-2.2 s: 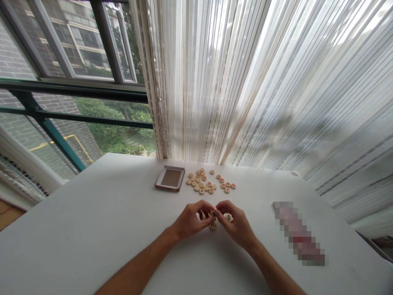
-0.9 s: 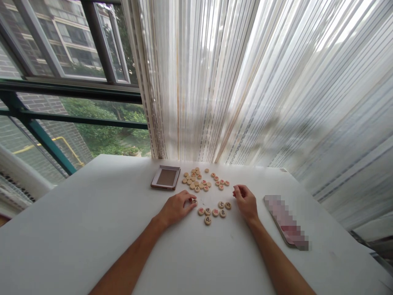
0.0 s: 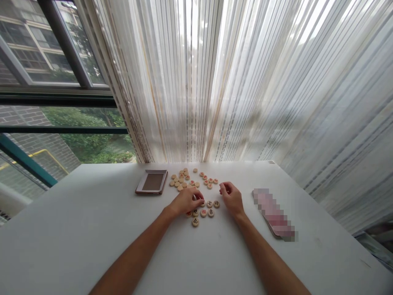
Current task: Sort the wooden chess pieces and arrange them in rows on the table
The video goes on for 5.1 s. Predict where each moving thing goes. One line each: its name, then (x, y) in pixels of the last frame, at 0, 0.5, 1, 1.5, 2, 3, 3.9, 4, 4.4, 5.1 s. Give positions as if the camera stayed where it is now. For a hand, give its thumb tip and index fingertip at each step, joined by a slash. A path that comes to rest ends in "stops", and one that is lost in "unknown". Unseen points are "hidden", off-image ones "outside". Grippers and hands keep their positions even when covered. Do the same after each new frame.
round wooden chess piece with red character: (216, 181) (216, 181) (216, 181) (216, 181) (216, 181) (216, 181) (216, 181) (216, 181) (215, 181) (219, 188)
left hand: (204, 201)/(204, 201) (204, 201)/(204, 201) (206, 206)/(205, 202) (205, 206)/(204, 202) (204, 203)/(204, 202) (200, 191)/(200, 196) (194, 190)/(194, 193) (193, 190)/(194, 193) (194, 190)/(194, 193) (204, 203)/(202, 199)
right hand: (221, 183)/(220, 187) (215, 189)/(216, 190) (211, 200)/(213, 196) (211, 200)/(213, 196) (211, 199)/(213, 196) (214, 192)/(214, 194) (216, 180)/(215, 176) (216, 179)/(215, 175) (216, 183)/(214, 181) (221, 190)/(221, 185)

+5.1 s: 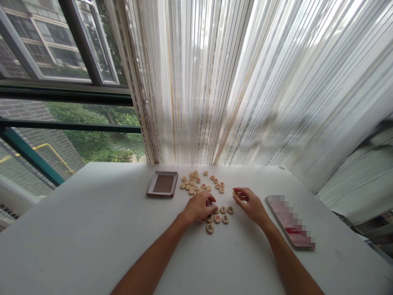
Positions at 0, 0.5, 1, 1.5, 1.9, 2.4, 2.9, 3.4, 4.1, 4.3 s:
round wooden chess piece with red character: (235, 193) (222, 201) (204, 206) (202, 211) (203, 212) (204, 217) (205, 218) (201, 212) (203, 215) (202, 215)
left hand: (217, 208)/(215, 203) (221, 199)/(220, 200) (205, 205)/(205, 203) (204, 216)/(207, 206) (204, 219)/(207, 207) (206, 223)/(210, 212) (206, 222)/(210, 212) (203, 216)/(204, 204) (205, 219)/(206, 210) (206, 220)/(205, 214)
right hand: (234, 194)/(233, 189) (222, 204)/(225, 200) (205, 212)/(203, 204) (207, 216)/(204, 211) (209, 217)/(205, 211) (207, 218)/(208, 216) (209, 215)/(212, 216) (211, 213)/(210, 209) (207, 220)/(205, 215) (206, 221)/(204, 217)

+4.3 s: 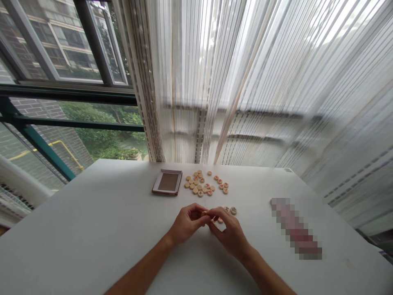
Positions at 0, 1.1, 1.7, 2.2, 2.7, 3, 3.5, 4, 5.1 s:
left hand: (210, 218)/(208, 213) (208, 214)/(211, 205) (211, 222)/(214, 211) (212, 224)/(215, 216) (209, 216)/(209, 204) (209, 218)/(210, 203) (210, 218)/(213, 211) (208, 212)/(214, 215) (210, 217)/(210, 205)
right hand: (210, 220)/(207, 216) (212, 218)/(211, 212) (211, 217)/(212, 216) (210, 218)/(215, 216) (217, 210)/(216, 206) (213, 215)/(213, 210) (211, 220)/(208, 215) (209, 222)/(207, 217) (212, 217)/(209, 209)

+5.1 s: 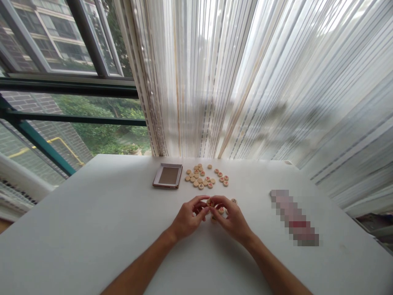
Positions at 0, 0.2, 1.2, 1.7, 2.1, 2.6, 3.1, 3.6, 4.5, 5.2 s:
round wooden chess piece with red character: (210, 203) (209, 203) (202, 199) (209, 194) (209, 193) (211, 196) (212, 201) stops
left hand: (210, 209)/(210, 198) (210, 209)/(210, 200) (203, 204)/(202, 196) (211, 199)/(210, 193) (213, 194)/(214, 195) (214, 194)/(211, 196) (214, 196)/(210, 198) (214, 197)/(210, 199) (215, 205)/(211, 199) (215, 211)/(210, 199)
right hand: (212, 208)/(210, 201) (212, 208)/(210, 201) (240, 183)/(238, 185) (242, 183)/(238, 185) (241, 182)/(238, 185) (241, 183)/(237, 185) (240, 183)/(237, 186) (240, 183)/(237, 186) (221, 200)/(223, 190) (221, 208)/(222, 190)

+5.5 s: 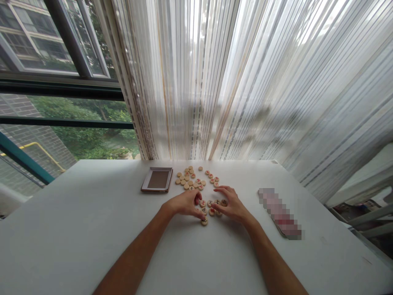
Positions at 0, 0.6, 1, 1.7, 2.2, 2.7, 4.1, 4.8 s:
round wooden chess piece with red character: (207, 172) (207, 172) (207, 172) (208, 172) (208, 167) (206, 189) (196, 209) (196, 209)
left hand: (205, 220)/(201, 202) (206, 213)/(201, 201) (206, 220)/(201, 201) (200, 191)/(196, 193) (199, 185)/(197, 188) (211, 190)/(209, 192) (198, 215)/(198, 206) (197, 216)/(197, 208)
right hand: (213, 205)/(213, 191) (221, 190)/(219, 187) (226, 187)/(224, 186) (209, 170)/(210, 167) (206, 168)/(207, 166) (208, 195)/(206, 190) (202, 215)/(199, 210) (202, 212)/(199, 208)

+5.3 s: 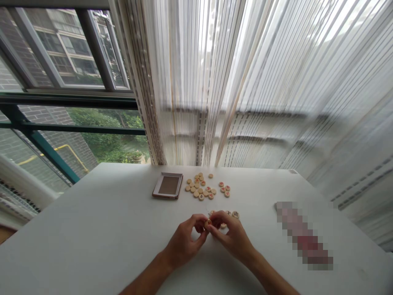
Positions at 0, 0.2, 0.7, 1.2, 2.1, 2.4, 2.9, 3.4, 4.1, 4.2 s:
left hand: (208, 230)/(208, 221) (208, 234)/(210, 225) (207, 229)/(206, 220) (206, 223)/(206, 216) (207, 223)/(204, 224) (204, 219)/(206, 221) (207, 222)/(206, 216) (209, 232)/(209, 222) (207, 228)/(208, 218) (207, 227)/(207, 217)

